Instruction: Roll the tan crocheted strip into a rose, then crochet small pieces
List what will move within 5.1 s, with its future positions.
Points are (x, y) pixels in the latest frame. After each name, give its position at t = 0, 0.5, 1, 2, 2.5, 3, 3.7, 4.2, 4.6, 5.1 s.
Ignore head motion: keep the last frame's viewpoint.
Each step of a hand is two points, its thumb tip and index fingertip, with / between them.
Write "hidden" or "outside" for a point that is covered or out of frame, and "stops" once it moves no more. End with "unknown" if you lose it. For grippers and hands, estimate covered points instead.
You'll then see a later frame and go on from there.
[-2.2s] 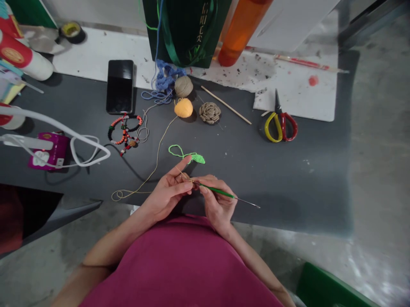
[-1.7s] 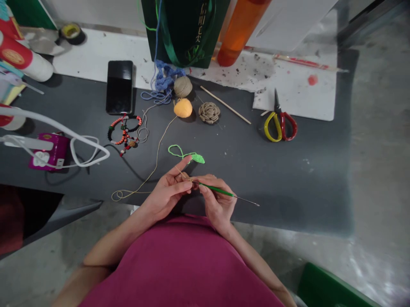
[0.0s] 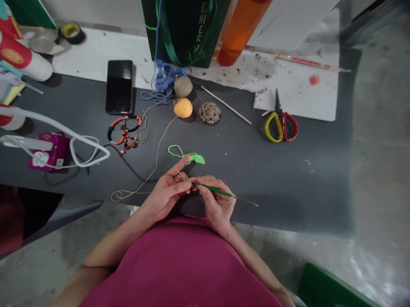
green-handled crochet hook: (221, 192) (221, 192) (221, 189) (226, 188) (232, 185) (232, 187) (233, 185) (227, 180) stops
left hand: (193, 182)/(191, 158) (193, 183)/(191, 159) (194, 184)/(194, 159) (192, 181)/(191, 158) (192, 181)/(191, 157) (193, 182)/(189, 154) (193, 182)/(184, 149) (194, 183)/(190, 154) (195, 182)/(192, 155) (194, 180)/(195, 159)
right hand: (199, 187)/(198, 185) (199, 186)/(197, 184) (200, 185)/(199, 183) (206, 184)/(203, 181) (216, 182)/(211, 183) (214, 184)/(210, 183) (217, 183)/(214, 183) (215, 178)/(209, 179) stops

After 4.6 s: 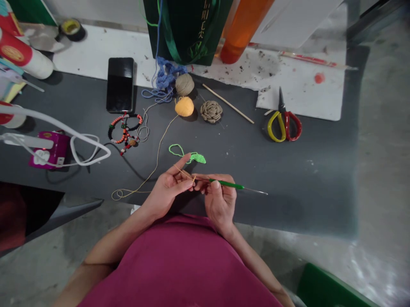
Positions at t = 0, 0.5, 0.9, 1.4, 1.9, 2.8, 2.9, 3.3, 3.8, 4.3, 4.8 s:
left hand: (195, 181)/(193, 154) (194, 180)/(196, 158) (190, 173)/(194, 158) (195, 182)/(194, 157) (196, 185)/(191, 153) (195, 182)/(190, 153) (194, 182)/(192, 154) stops

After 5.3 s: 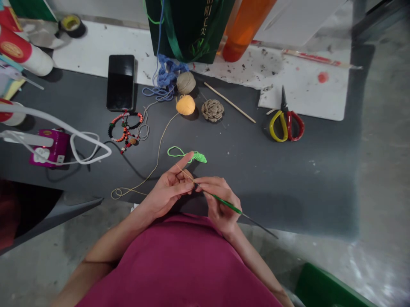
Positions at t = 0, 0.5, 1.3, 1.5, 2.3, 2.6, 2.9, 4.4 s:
green-handled crochet hook: (229, 206) (227, 197) (223, 203) (224, 195) (223, 185) (230, 183) (235, 180) (222, 196)
left hand: (196, 184)/(195, 154) (197, 186)/(196, 153) (200, 186)/(190, 147) (199, 184)/(193, 149) (199, 182)/(191, 147) (196, 183)/(194, 151) (195, 185)/(194, 154) (197, 179)/(194, 156)
right hand: (202, 192)/(199, 188) (206, 190)/(205, 187) (201, 189)/(203, 186) (205, 187)/(206, 184) (207, 181)/(206, 179) (213, 180)/(209, 178) (220, 178)/(214, 179) (201, 185)/(197, 181)

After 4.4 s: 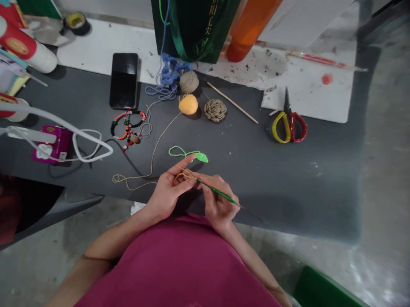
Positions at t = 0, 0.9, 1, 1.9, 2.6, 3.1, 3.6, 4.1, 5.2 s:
green-handled crochet hook: (224, 195) (231, 184) (233, 184) (238, 182) (238, 182) (238, 191) stops
left hand: (199, 179)/(196, 155) (199, 182)/(201, 159) (199, 182)/(200, 160) (196, 179)/(200, 162) (196, 178)/(203, 165) (198, 180)/(197, 159) (198, 182)/(200, 161) (197, 182)/(199, 160) (196, 182)/(202, 166)
right hand: (202, 185)/(199, 180) (214, 181)/(210, 179) (216, 181)/(212, 180) (224, 179)/(216, 180) (221, 182)/(215, 181) (219, 187)/(215, 184) stops

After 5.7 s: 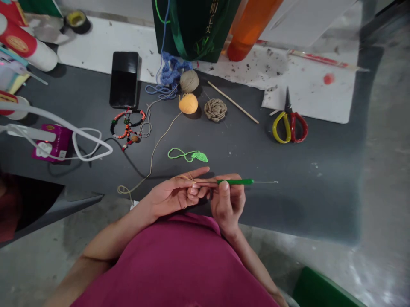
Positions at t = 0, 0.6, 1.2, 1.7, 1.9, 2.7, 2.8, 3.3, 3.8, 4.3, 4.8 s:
green-handled crochet hook: (236, 182) (228, 181) (221, 199) (227, 176) (228, 174) (246, 190) (244, 197) (230, 207) (232, 199) (239, 179) (237, 176)
left hand: (195, 184)/(207, 170) (198, 182)/(200, 159) (200, 181)/(194, 151) (199, 179)/(194, 151) (198, 179)/(193, 151) (196, 180)/(192, 151) (195, 180)/(192, 151) (191, 181)/(191, 153) (196, 178)/(193, 153) (197, 180)/(196, 157) (197, 180)/(195, 157)
right hand: (221, 182)/(215, 181) (213, 178)/(209, 177) (201, 185)/(201, 183) (215, 175)/(211, 175) (219, 174)/(215, 174) (224, 188)/(218, 186) (218, 190)/(213, 189) (207, 191)/(199, 187) (208, 188)/(207, 184) (225, 179)/(218, 179) (225, 175)/(218, 177)

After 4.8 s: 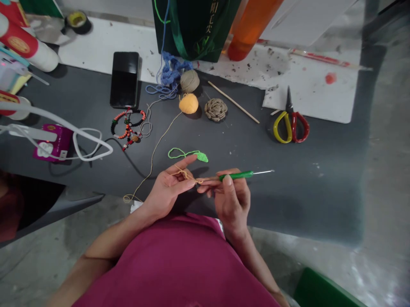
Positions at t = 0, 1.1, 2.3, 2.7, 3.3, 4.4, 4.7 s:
green-handled crochet hook: (237, 176) (232, 186) (227, 188) (240, 185) (239, 179) (232, 179) (232, 179)
left hand: (197, 180)/(196, 157) (199, 181)/(198, 157) (200, 183)/(200, 158) (199, 183)/(199, 158) (198, 186)/(203, 164) (202, 186)/(182, 146) (202, 185)/(171, 144)
right hand: (225, 176)/(218, 177) (212, 182)/(211, 178) (208, 183)/(207, 181) (220, 183)/(218, 182) (224, 181)/(218, 181) (215, 178)/(213, 177) (215, 179)/(213, 178)

